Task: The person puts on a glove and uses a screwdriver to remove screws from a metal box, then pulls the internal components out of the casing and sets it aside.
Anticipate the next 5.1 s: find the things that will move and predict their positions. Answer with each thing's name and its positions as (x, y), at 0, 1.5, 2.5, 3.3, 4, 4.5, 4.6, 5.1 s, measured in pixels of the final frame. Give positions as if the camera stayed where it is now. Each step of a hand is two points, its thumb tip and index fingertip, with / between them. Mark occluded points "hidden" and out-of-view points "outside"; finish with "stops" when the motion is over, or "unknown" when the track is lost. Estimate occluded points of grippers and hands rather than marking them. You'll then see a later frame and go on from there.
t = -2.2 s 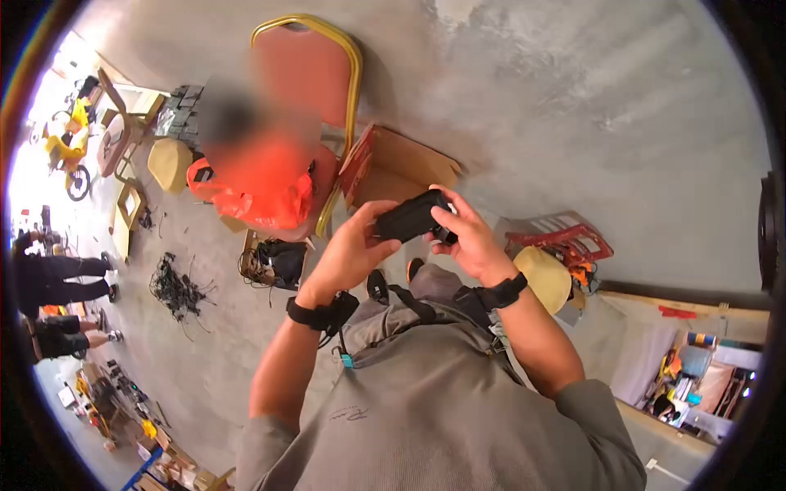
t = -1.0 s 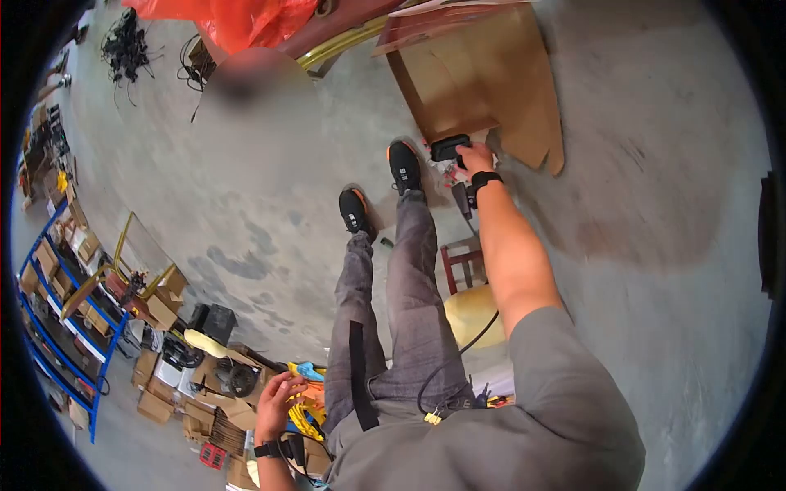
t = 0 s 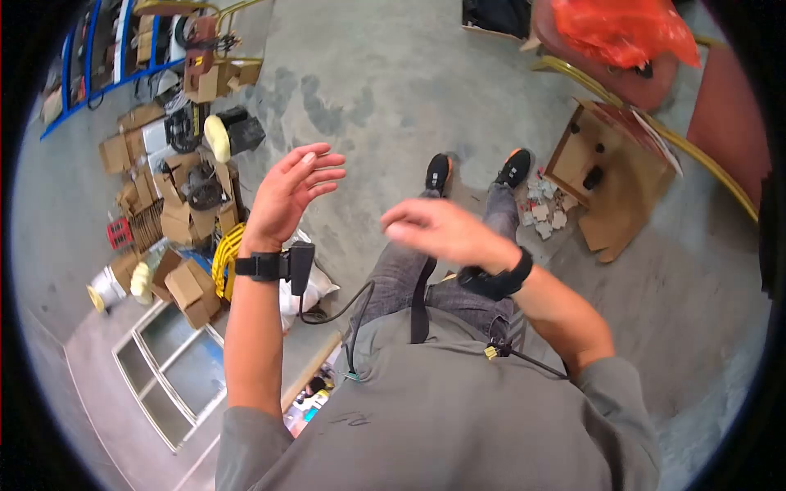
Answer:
grey work glove (left): hidden hidden hidden (393, 296) (420, 241) (437, 259) (439, 262) (423, 246)
left hand: (308, 153)/(328, 145) (393, 298)/(378, 286) (380, 296)/(358, 297) (367, 320)/(356, 315) (366, 307)/(364, 304) (367, 314)/(367, 310) stops
right hand: (391, 235)/(387, 224) (433, 233)/(448, 202) (410, 226)/(423, 210) (389, 257)/(379, 236) (410, 229)/(416, 222) (439, 265)/(438, 264) (442, 265)/(442, 264) (410, 224)/(412, 221)

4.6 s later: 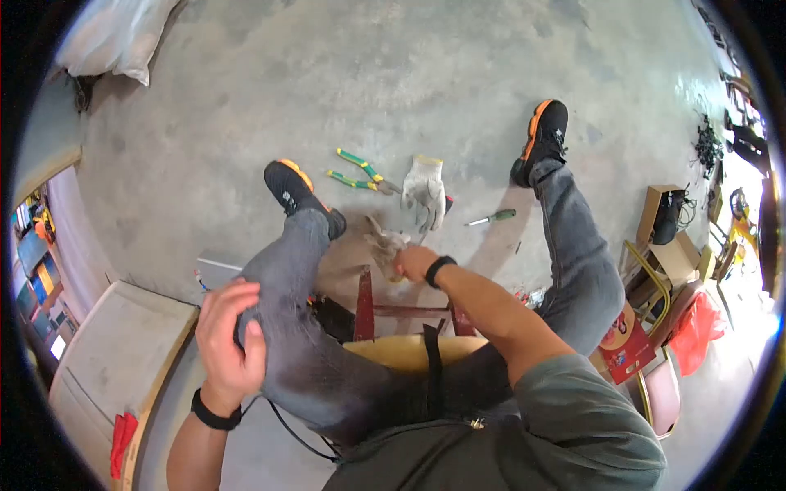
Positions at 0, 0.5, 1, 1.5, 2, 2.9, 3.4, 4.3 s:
grey work glove (left): (386, 248) (393, 202) (393, 202) (393, 202) (393, 202) hidden hidden hidden
grey work glove (right): (424, 190) (433, 162) (431, 171) (447, 176) (473, 183) (424, 295) (425, 288) (425, 302)
right hand: (406, 268)/(402, 263) (432, 161)/(434, 160) (442, 191)/(443, 183) unknown

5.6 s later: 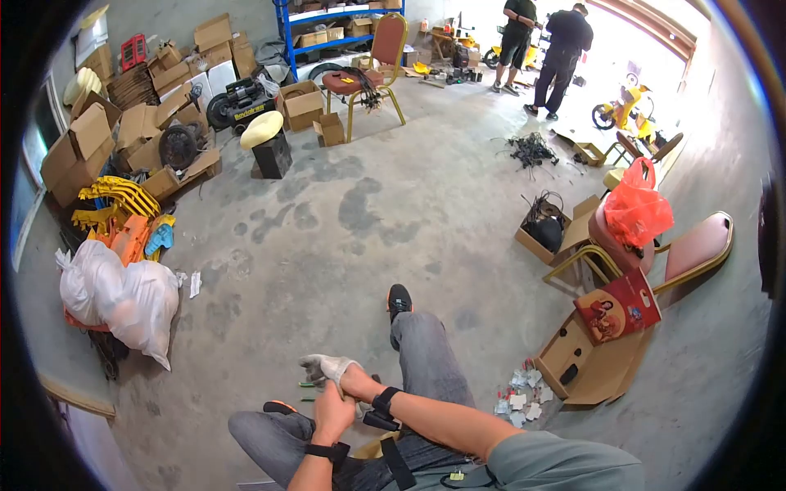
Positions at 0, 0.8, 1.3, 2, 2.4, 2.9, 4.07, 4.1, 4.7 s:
grey work glove (right): (328, 368) (348, 385) (345, 387) (334, 391) (344, 367) (352, 359) (354, 371) stops
left hand: (349, 394)/(338, 389) (338, 396)/(338, 389) (351, 389)/(342, 392) (368, 398)/(366, 394) (361, 388)/(352, 383) (352, 388)/(349, 394) (366, 395)/(365, 388) (366, 394)/(366, 386) (368, 389)/(369, 385)
right hand: (316, 365)/(304, 363) (335, 407)/(330, 404) (335, 416)/(331, 414) (327, 398)/(322, 390) (321, 364)/(316, 360) (349, 330)/(336, 331) (326, 357)/(330, 357) (326, 358)/(330, 358) (329, 367)/(336, 365)

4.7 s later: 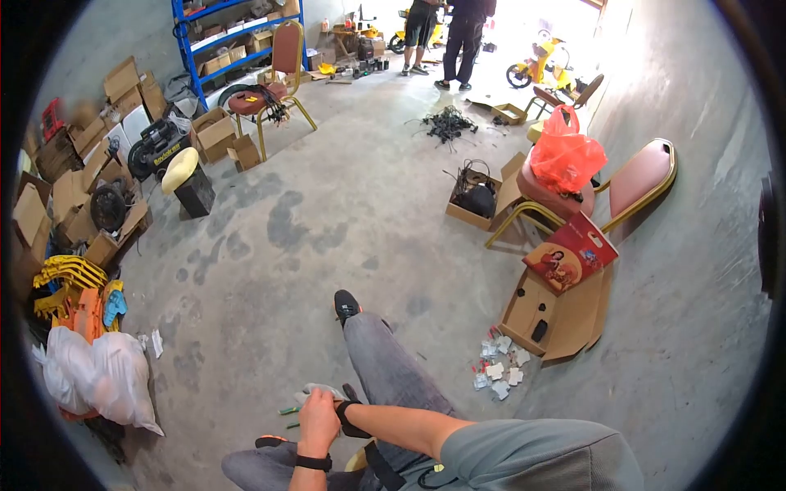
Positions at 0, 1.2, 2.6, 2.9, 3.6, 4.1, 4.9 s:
grey work glove (left): hidden hidden hidden (327, 416) (327, 416) (327, 416) (340, 433)
left hand: (331, 403)/(332, 399) (335, 402)/(330, 404) (332, 406)/(336, 407) (278, 410)/(285, 409) (249, 418)/(251, 421) (225, 419)/(230, 416) (228, 420)/(233, 420)
right hand: (291, 391)/(300, 386) (300, 370)/(319, 365) (309, 402)/(310, 396) (304, 399)/(302, 398) (321, 413)/(323, 413) (334, 399)/(338, 399) (340, 419)/(338, 416)

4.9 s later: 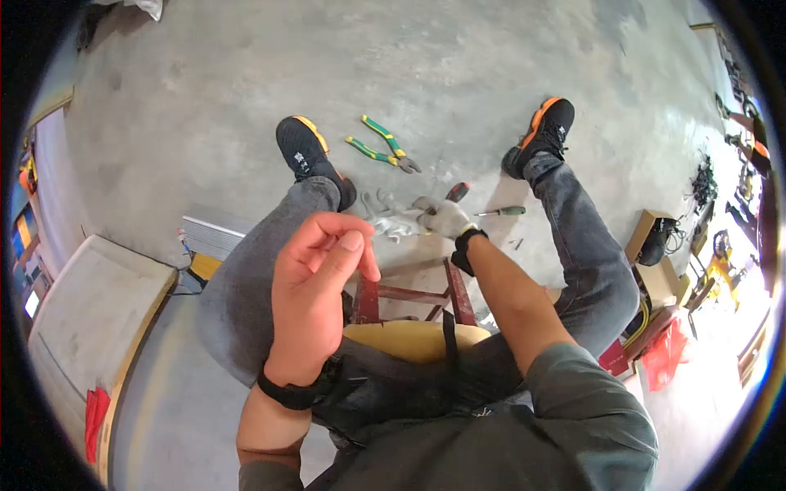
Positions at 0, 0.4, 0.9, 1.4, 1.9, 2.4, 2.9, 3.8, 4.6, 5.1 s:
grey work glove (left): (397, 221) (399, 226) (399, 226) (399, 226) (399, 226) (399, 226) (399, 226) (399, 226) (399, 226) (443, 239)
screwdriver with black and red handle: (456, 194) (447, 196) (446, 213) (446, 233) (444, 258) (434, 250) (436, 239) (446, 198) (436, 206) (503, 221)
left hand: (358, 235)/(369, 235) (381, 234)/(392, 228) (438, 239)/(444, 240) (445, 191)/(456, 183) (340, 326)/(354, 322) (297, 362)/(223, 353) (283, 341)/(204, 327) (247, 303)/(215, 286) (258, 321)/(233, 301) (382, 376)/(345, 361)
right hand: (421, 218)/(418, 205) (455, 191)/(453, 187) (467, 219)/(466, 217) (440, 234)/(449, 227) (432, 258)/(444, 262) (423, 254)/(439, 257) (433, 261)/(440, 253) (443, 204)/(454, 197) (419, 222)/(421, 217) (478, 251)/(482, 242)

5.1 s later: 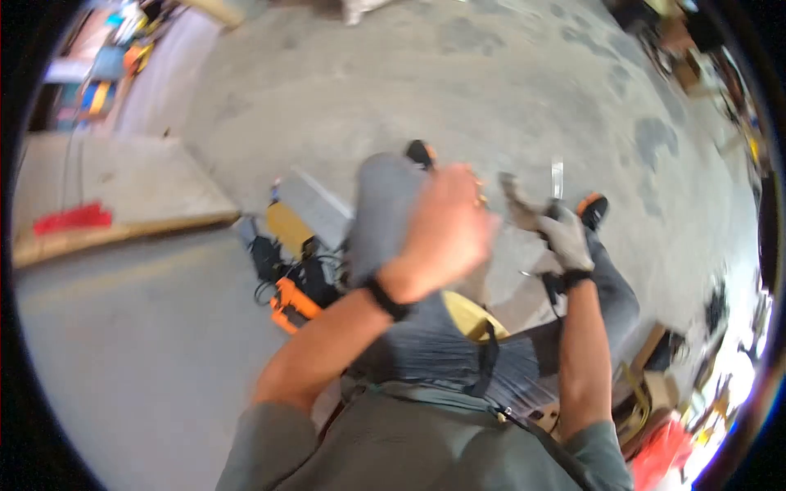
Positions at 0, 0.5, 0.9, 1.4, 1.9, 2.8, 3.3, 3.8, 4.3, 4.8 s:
grey work glove (left): (519, 206) (538, 243) (520, 246) (529, 268) (535, 253) (491, 239) (502, 266) (470, 273) hidden hidden
screwdriver with black and red handle: (555, 206) (563, 245) (576, 252) (549, 257) (560, 255) (514, 272) (552, 258) (516, 260) (509, 259) (504, 272)
left hand: (488, 219)/(475, 191) (538, 243)/(526, 231) (521, 267)/(521, 241) (517, 266)/(513, 250) (527, 279)/(523, 280) (518, 242)/(522, 245) (519, 270)/(526, 271) (269, 187)/(280, 186) (354, 240)/(353, 250) (380, 250)/(363, 241)
right hand: (539, 218)/(541, 220) (530, 259)/(535, 236) (550, 264)/(554, 251) (527, 273)/(533, 274) (536, 274)/(540, 266) (493, 300)/(495, 288) (534, 274)/(537, 266) (506, 274)/(509, 275) (500, 270)/(502, 272) (491, 273)/(496, 276)

